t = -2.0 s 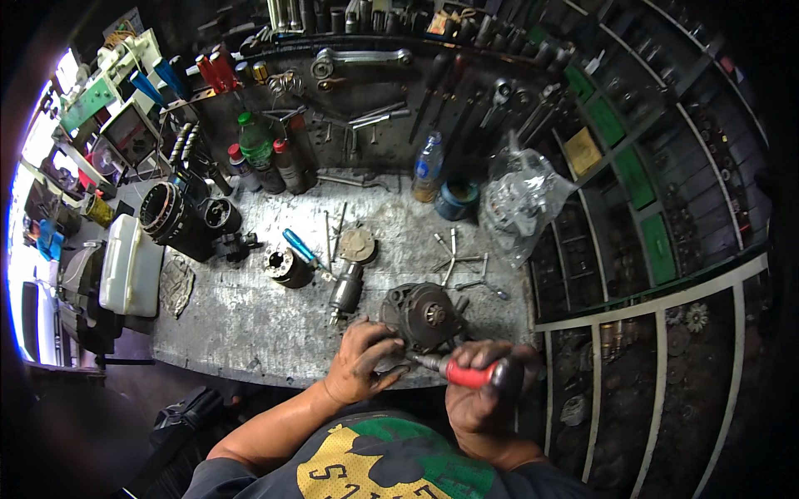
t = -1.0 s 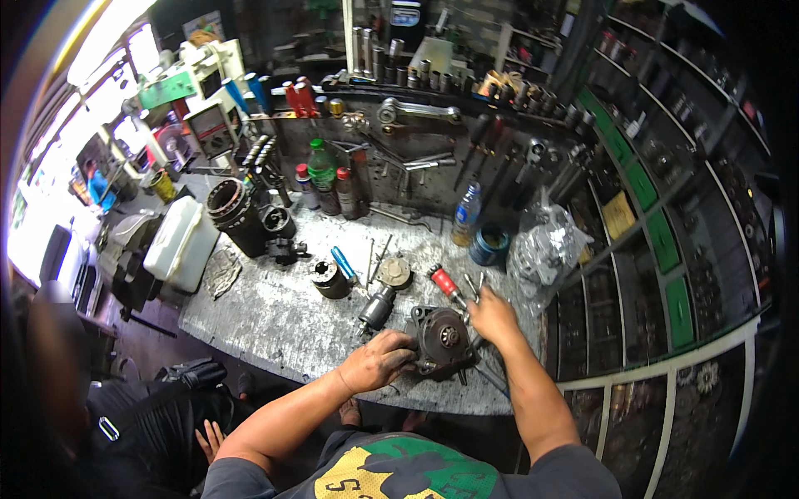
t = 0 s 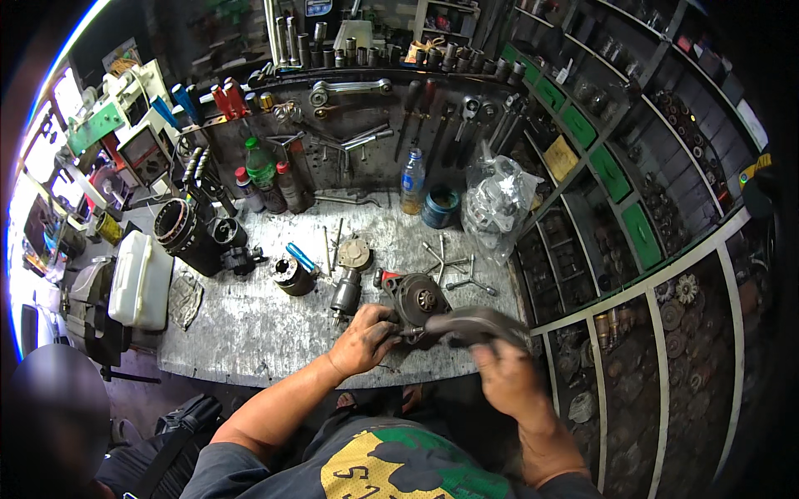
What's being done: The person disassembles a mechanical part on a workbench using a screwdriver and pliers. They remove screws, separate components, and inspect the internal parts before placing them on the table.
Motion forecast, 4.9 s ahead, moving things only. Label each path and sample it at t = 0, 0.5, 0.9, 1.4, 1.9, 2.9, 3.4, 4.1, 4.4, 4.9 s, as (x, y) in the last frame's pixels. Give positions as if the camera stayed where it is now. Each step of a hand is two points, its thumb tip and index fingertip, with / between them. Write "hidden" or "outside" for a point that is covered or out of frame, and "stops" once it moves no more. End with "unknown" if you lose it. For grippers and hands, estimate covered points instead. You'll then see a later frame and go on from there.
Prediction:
red-handled impact screwdriver: (388, 277) (388, 277) (388, 277) (388, 277) (388, 277) (388, 277) (400, 244) (458, 325) (452, 326) (442, 327)
claw hammer with blue handle: (481, 331) (464, 336) (493, 330) (471, 351) (468, 351) (468, 292) (472, 299) stops
grey metal starter motor housing: (418, 306) (419, 304) (418, 308) (420, 306) (420, 307) (419, 313) (421, 312) (419, 309) (415, 309) (414, 324)
left hand: (396, 341)/(395, 327) (394, 342)/(394, 327) (395, 341)/(394, 326) (394, 340)/(396, 326) (393, 339)/(395, 325) (388, 348)/(392, 335) (390, 351)/(392, 334) (391, 345)/(393, 329) (392, 344)/(382, 290) (388, 355)/(388, 305)
right hand: (483, 342)/(483, 337) (463, 348)/(462, 337) (491, 345)/(491, 347) (472, 351)/(476, 349) (456, 359)/(457, 344) (456, 301)/(459, 282) (403, 265)/(393, 241) (485, 328)/(487, 301) (470, 339)/(487, 303) (483, 363)/(483, 332)

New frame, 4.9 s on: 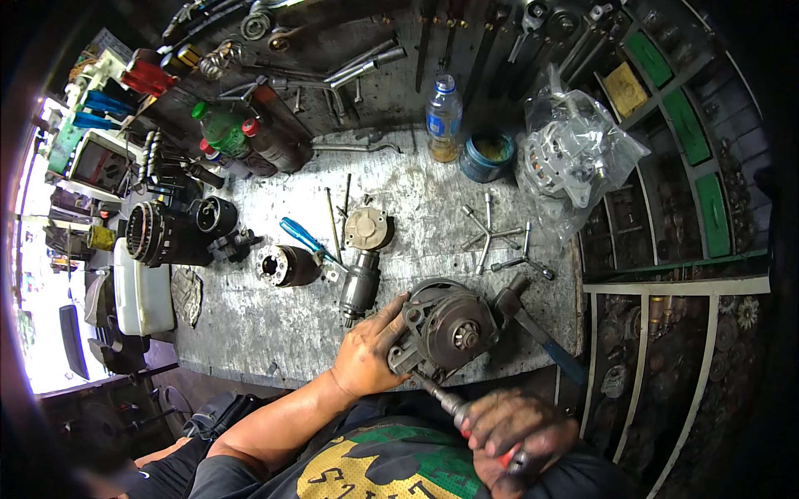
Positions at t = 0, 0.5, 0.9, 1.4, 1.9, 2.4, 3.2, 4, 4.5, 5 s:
red-handled impact screwdriver: (472, 424) (453, 411) (456, 462) (480, 440) (492, 405) (489, 420) (482, 423) (491, 412) (464, 443) (492, 413)
grey metal starter motor housing: (446, 331) (448, 333) (451, 321) (455, 305) stops
left hand: (412, 365)/(411, 308) (415, 365)/(413, 306) (417, 357)/(411, 295) (424, 342)/(418, 279) (428, 339)/(426, 276) (428, 341)/(423, 276) (428, 341)/(424, 277) (425, 344)/(421, 279) stops
right hand: outside/(525, 456) outside/(498, 485) outside/(526, 475) (526, 424)/(506, 424) (529, 395)/(541, 350) (504, 412)/(539, 351) (511, 410)/(525, 366) (519, 404)/(536, 350) (504, 431)/(507, 389) (524, 401)/(528, 359)

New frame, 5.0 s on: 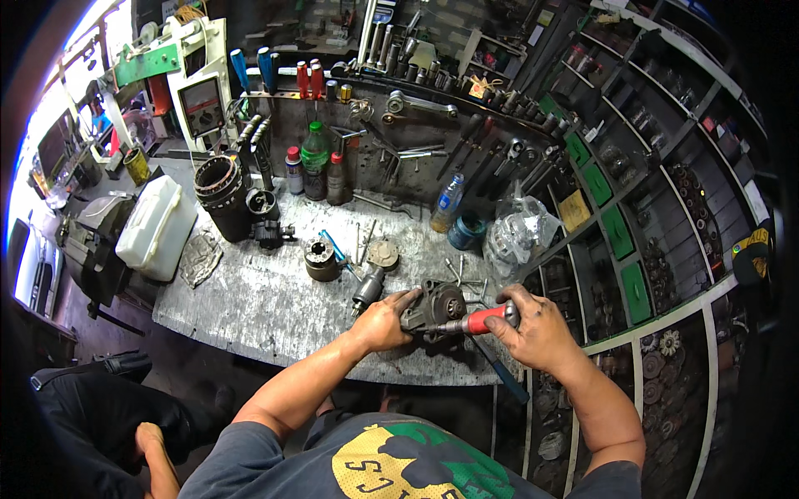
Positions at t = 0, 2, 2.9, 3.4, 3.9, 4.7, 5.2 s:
red-handled impact screwdriver: (483, 321) (482, 322) (490, 321) (502, 302) (434, 279) (437, 273) (437, 273)
grey metal starter motor housing: (437, 309) (437, 310) (434, 311) (432, 313) (427, 318) (435, 317) (418, 325)
left hand: (408, 338)/(416, 288) (410, 338)/(418, 286) (406, 338)/(410, 288) (403, 338)/(406, 291) (398, 341)/(388, 302) (403, 342)/(406, 306) (408, 345)/(406, 309)
right hand: (497, 332)/(499, 295) (493, 334)/(505, 288) (493, 334)/(508, 292) (515, 304)/(512, 300) (435, 287)/(448, 280) (413, 343)/(424, 333) (418, 272)/(424, 263)

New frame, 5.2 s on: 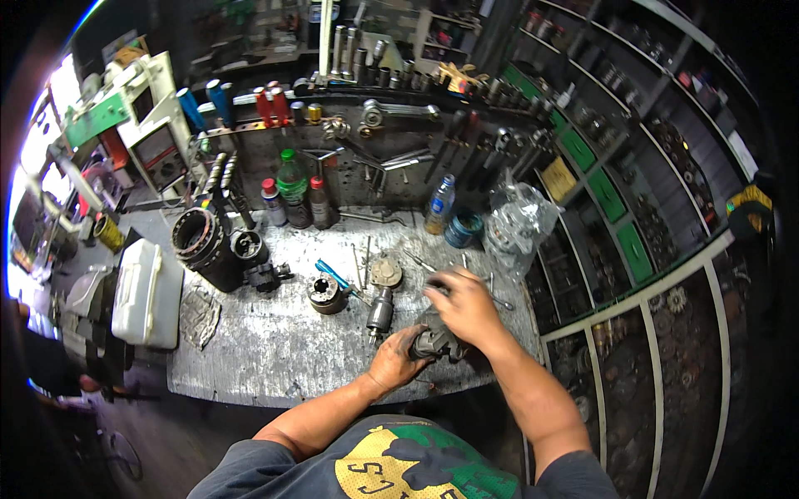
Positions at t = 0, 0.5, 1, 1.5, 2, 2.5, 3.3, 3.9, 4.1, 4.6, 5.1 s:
claw hammer with blue handle: (528, 358) (528, 358) (528, 358) (528, 358) (491, 330) (493, 358) (490, 354) (490, 325) hidden hidden hidden
grey metal starter motor housing: (437, 338) (451, 328) (444, 329) (440, 334) (446, 336) (444, 338) (447, 333) (447, 322) (456, 322) (468, 317) (489, 317)
cylindrical solenoid with wire: hidden hidden hidden hidden hidden hidden hidden (421, 336) (416, 333) (405, 326) (393, 318)
left hand: (431, 359)/(423, 325) (431, 357)/(417, 325) (427, 356)/(418, 324) (419, 366)/(411, 333) (429, 369)/(414, 337) (425, 366)/(411, 340) (434, 365)/(416, 336) (434, 347)/(418, 315) (445, 350)/(431, 315) (463, 354)/(439, 274) (419, 342)/(378, 292)
right hand: (430, 291)/(434, 280) (379, 280)/(375, 258) (445, 362)/(464, 292) (439, 374)/(463, 304) (486, 334)/(493, 309) (498, 353)/(496, 343) (489, 363)/(489, 341) (480, 338)/(499, 296) (462, 360)/(475, 285) (471, 343)/(483, 290) (517, 317)/(496, 294)

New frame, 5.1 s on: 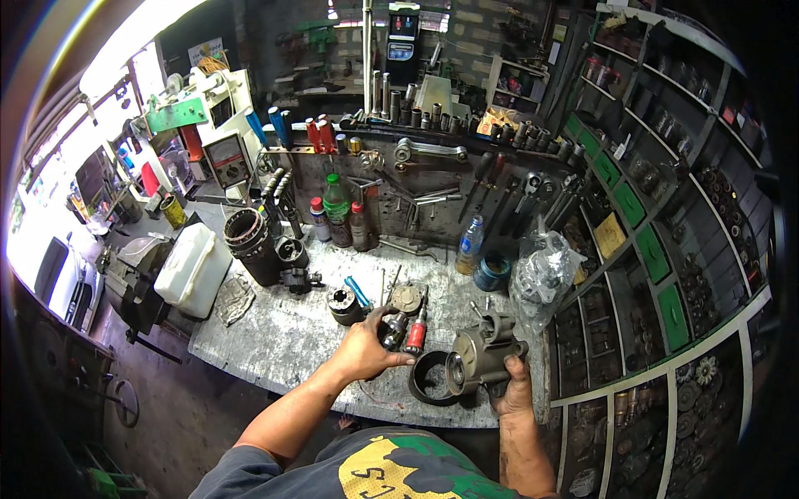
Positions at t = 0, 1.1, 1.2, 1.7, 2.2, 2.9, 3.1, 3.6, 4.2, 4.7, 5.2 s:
grey metal starter motor housing: (484, 356) (436, 360) (446, 364) (445, 378) (442, 377) (442, 377) (442, 377) (442, 377) (444, 383) (449, 375) (445, 376)
cylindrical solenoid with wire: (390, 334) (355, 355) stops
blue-handled screwdriver: (358, 294) (358, 294) (358, 294) (358, 294) (358, 294) (372, 256) (416, 238) (472, 361) (482, 373) (490, 367) (484, 361)
left hand: (411, 364)/(387, 311) (434, 387)/(411, 333) (434, 388)/(421, 330) (439, 403)/(433, 341) (324, 399)/(299, 368) (296, 400)/(284, 380) (335, 388)/(326, 361) (361, 372)/(344, 344) (437, 389)/(442, 367) (450, 387)/(453, 371) (447, 403)/(441, 343)
right hand: (509, 359)/(499, 335) (444, 387)/(461, 351) (465, 387)/(492, 350) (466, 401)/(478, 374) (455, 321)/(457, 305) (369, 240)/(374, 232) (440, 223)/(439, 203) (505, 350)/(491, 338) (472, 379)/(458, 368) (480, 363)/(472, 353) (477, 365)/(467, 369)

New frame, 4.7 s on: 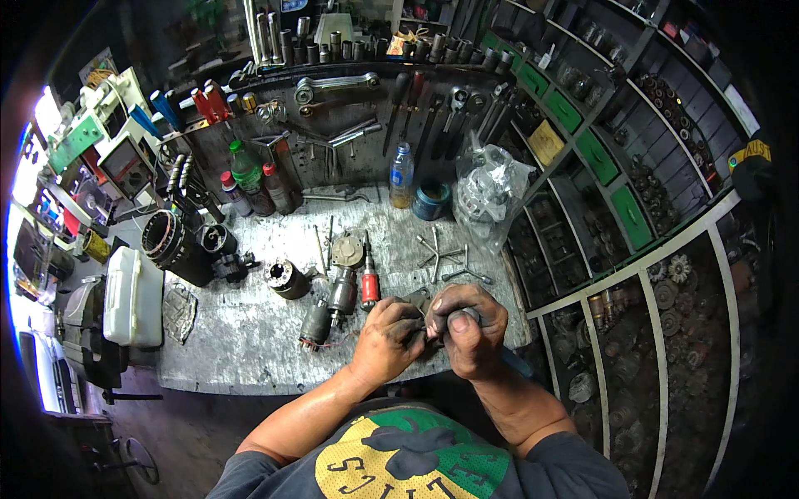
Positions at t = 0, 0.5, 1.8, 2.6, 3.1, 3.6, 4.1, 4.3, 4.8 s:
claw hammer with blue handle: (514, 363) hidden (518, 267) (539, 270) (533, 250) hidden hidden hidden hidden
grey metal starter motor housing: (417, 324) (413, 326) (440, 340) (440, 340) (440, 340) hidden hidden hidden hidden
blue-handled screwdriver: (464, 317) (457, 313) (434, 313) (458, 298) (455, 294) (450, 293) (437, 308) (437, 305) (436, 298)
left hand: (422, 337)/(421, 320) (425, 355)/(399, 292) (430, 330)/(423, 309) (444, 318)/(440, 292) (443, 316)/(438, 292) (438, 318)/(433, 292) (437, 320)/(429, 311) stops
right hand: (451, 313)/(438, 304) (450, 319)/(438, 323) (513, 291)/(511, 281) (547, 300)/(534, 270) (523, 267)/(530, 253) (473, 298)/(473, 284) (435, 293)/(433, 297) (438, 309)/(446, 316) (436, 303)/(426, 291)

